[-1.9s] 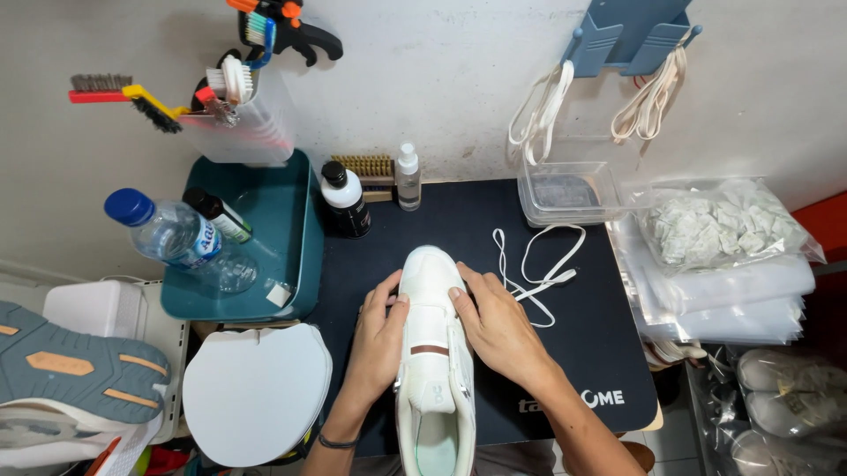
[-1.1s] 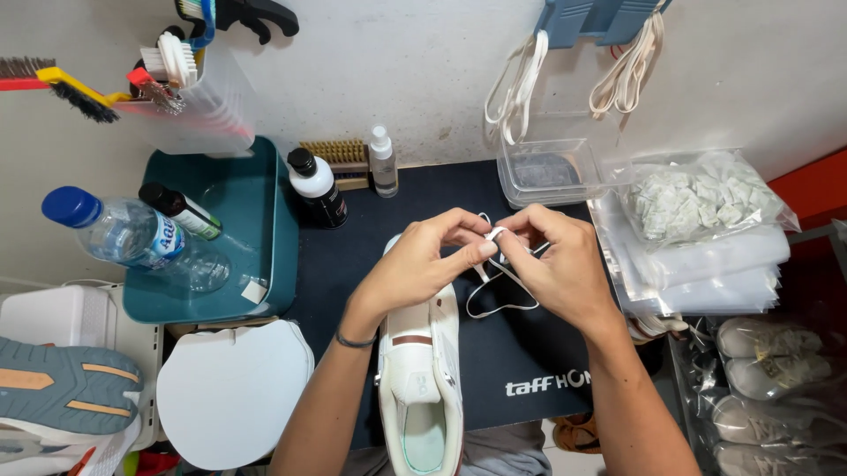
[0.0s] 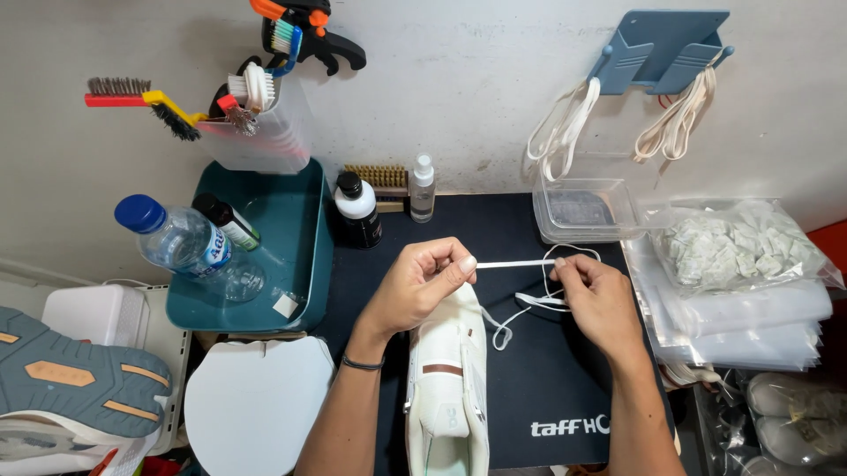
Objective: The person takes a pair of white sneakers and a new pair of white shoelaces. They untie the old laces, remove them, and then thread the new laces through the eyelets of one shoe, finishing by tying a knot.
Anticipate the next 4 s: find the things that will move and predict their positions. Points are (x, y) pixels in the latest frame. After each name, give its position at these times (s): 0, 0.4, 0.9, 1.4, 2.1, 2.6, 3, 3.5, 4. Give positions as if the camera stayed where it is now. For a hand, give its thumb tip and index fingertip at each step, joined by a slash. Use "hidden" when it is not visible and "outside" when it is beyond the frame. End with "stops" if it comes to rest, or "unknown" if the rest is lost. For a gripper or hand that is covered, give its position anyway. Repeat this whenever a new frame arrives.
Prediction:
flat white shoelace: (527, 272) (503, 284) (498, 274) (492, 267) (499, 277) (494, 287) (494, 284) (564, 283) (552, 296)
left hand: (476, 259)/(478, 278) (501, 275)/(502, 294) (486, 257)/(482, 283) (470, 246)/(475, 276) (480, 258)/(476, 286) (479, 265)/(473, 290) (478, 268)/(474, 290) (440, 327)/(409, 324) (429, 353)/(432, 350)
right hand: (562, 263)/(552, 280) (491, 287)/(485, 303) (494, 279)/(482, 264) (504, 286)/(492, 261) (497, 258)/(474, 243) (480, 273)/(472, 256) (478, 280)/(475, 264) (478, 268)/(476, 273) (456, 305)/(451, 311)

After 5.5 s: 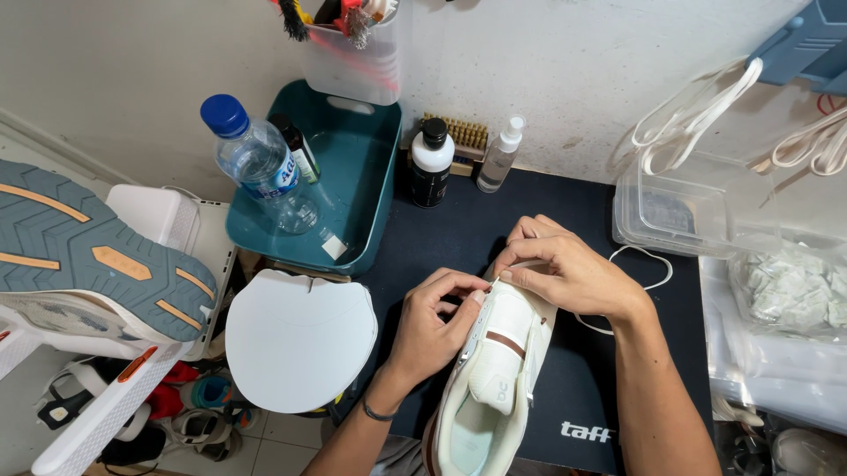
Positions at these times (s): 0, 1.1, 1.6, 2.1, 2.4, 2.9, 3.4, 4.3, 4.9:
white sneaker with brown tongue stripe: (498, 360) (499, 360) (498, 364) (498, 362) (499, 361) (499, 360) (502, 362) (529, 331) (530, 329)
flat white shoelace: (619, 271) (635, 285) (637, 290) (638, 289) (481, 294) (482, 296) (512, 298) (589, 288) (604, 299)
left hand: (482, 295)/(488, 287) (471, 308)/(472, 320) (487, 296)/(477, 310) (495, 289)/(475, 257) (466, 285)/(460, 310) (474, 286)/(475, 305) (468, 274)/(474, 298) (520, 261)/(519, 253) (575, 264)/(548, 274)
right hand: (501, 275)/(498, 281) (496, 290)/(492, 295) (497, 290)/(498, 295) (504, 290)/(503, 292) (503, 294)/(503, 291) (517, 265)/(510, 262) (549, 251)/(541, 255) (672, 303)/(645, 288) (639, 356)/(639, 330)

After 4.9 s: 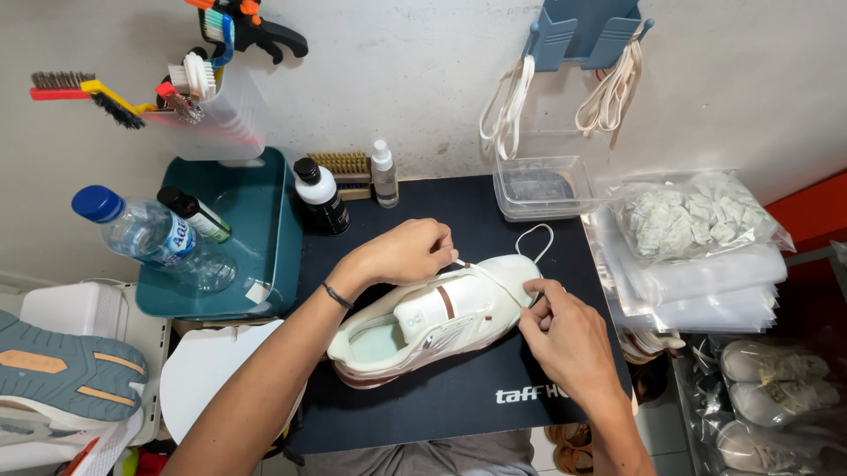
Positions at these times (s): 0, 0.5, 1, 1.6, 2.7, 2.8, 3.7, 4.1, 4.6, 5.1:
flat white shoelace: (487, 274) (495, 272) (484, 272) (460, 264) (477, 269) (475, 267) (471, 270) (462, 269) (481, 278) (472, 267)
left hand: (455, 251)/(436, 265) (443, 250)/(442, 251) (429, 242)/(414, 259) (347, 252)/(347, 234) (446, 248)/(437, 263) (435, 246)/(428, 260) (385, 262)/(393, 276) (375, 262)/(340, 284) (445, 267)/(452, 258) (411, 257)/(400, 268)
right hand: (527, 314)/(525, 292) (535, 279)/(527, 268) (537, 291)/(535, 285) (518, 287)/(519, 302) (504, 284)/(501, 273) (503, 280)/(504, 269) (502, 309)/(509, 315) (497, 315)/(498, 315) (506, 315)/(507, 317) (510, 288)/(513, 287)

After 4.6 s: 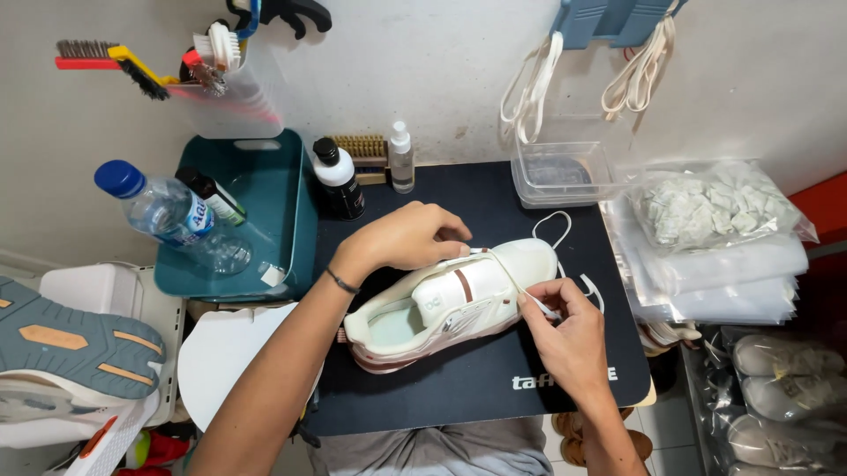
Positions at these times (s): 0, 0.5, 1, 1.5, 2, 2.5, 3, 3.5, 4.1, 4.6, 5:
flat white shoelace: (500, 262) (491, 250) (486, 250) (498, 264) (501, 267) (508, 279) (524, 296) (543, 303) (591, 271) (587, 258) (568, 274)
left hand: (465, 249)/(470, 241) (429, 240)/(418, 251) (402, 260)/(393, 274) (403, 260)/(403, 275) (403, 254)/(407, 275) (482, 286)/(480, 273) (496, 302)/(519, 283) (510, 295)/(515, 292) (493, 266)/(497, 263) (497, 252)/(504, 249) (559, 276)/(560, 280)
right hand: (525, 299)/(526, 302) (530, 272)/(532, 271) (510, 273)/(508, 270) (515, 306)/(513, 311) (519, 305)/(515, 310) (521, 301)/(518, 302) (520, 308)/(517, 308) (562, 309)/(563, 297) (681, 275)/(686, 260) (650, 272)/(654, 249) (580, 280)/(585, 247)

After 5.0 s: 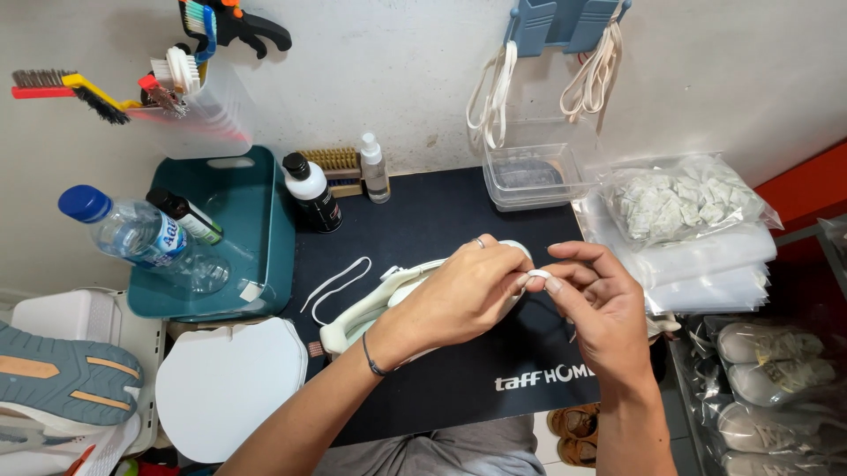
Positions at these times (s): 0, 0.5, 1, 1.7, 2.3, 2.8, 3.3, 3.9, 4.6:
flat white shoelace: (535, 275) (520, 267) (526, 276) (509, 258) (516, 272) (541, 276) (523, 294) (532, 292) (500, 296)
left hand: (525, 278)/(527, 282) (493, 255)/(495, 249) (504, 278)/(508, 272) (496, 215)/(496, 217) (516, 294)/(514, 270) (505, 330)/(507, 340) (503, 317)/(503, 331) (495, 313)/(495, 330) (490, 294)/(486, 331)
right hand: (547, 281)/(551, 248) (548, 276)/(542, 265) (521, 278)/(525, 274) (506, 300)/(507, 313) (520, 259)/(514, 267) (570, 240)/(563, 250) (513, 297)/(512, 327) (551, 273)/(551, 284) (500, 306)/(489, 303)

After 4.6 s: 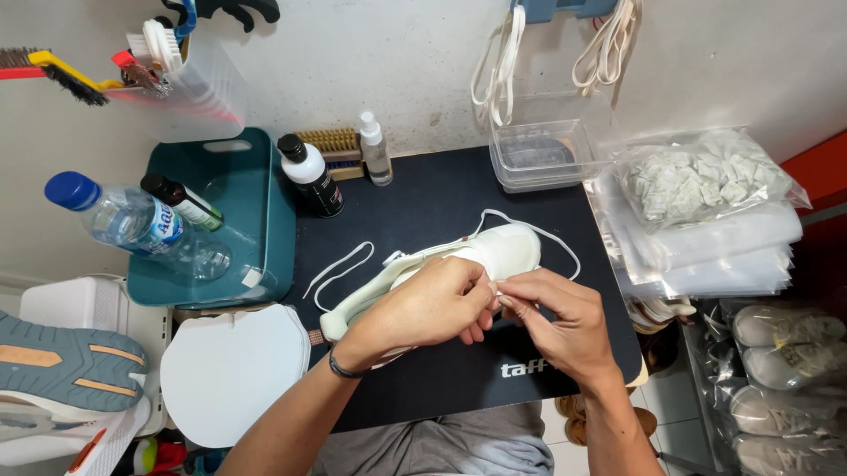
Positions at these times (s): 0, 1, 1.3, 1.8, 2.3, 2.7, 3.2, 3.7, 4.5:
white sneaker with brown tongue stripe: (433, 291) (437, 287) (440, 285) (440, 281) (438, 285) (439, 285) (438, 284) (433, 269) (436, 273)
flat white shoelace: (503, 284) (506, 286) (501, 285) (496, 282) (493, 280) (489, 283) (491, 283) (493, 272) (532, 257)
left hand: (493, 283)/(489, 320) (480, 301)/(488, 283) (480, 300)/(486, 283) (480, 292)/(482, 278) (483, 288)/(474, 285) (477, 296)/(482, 279) (470, 278)/(469, 295) (416, 252)/(415, 268) (473, 272)/(467, 282)
right hand: (503, 294)/(492, 292) (514, 288)/(506, 289) (513, 289)/(505, 289) (507, 284)/(501, 284) (503, 285)/(498, 276) (503, 284)/(502, 281) (501, 284)/(505, 283) (527, 260)/(529, 260) (571, 218)/(569, 226)

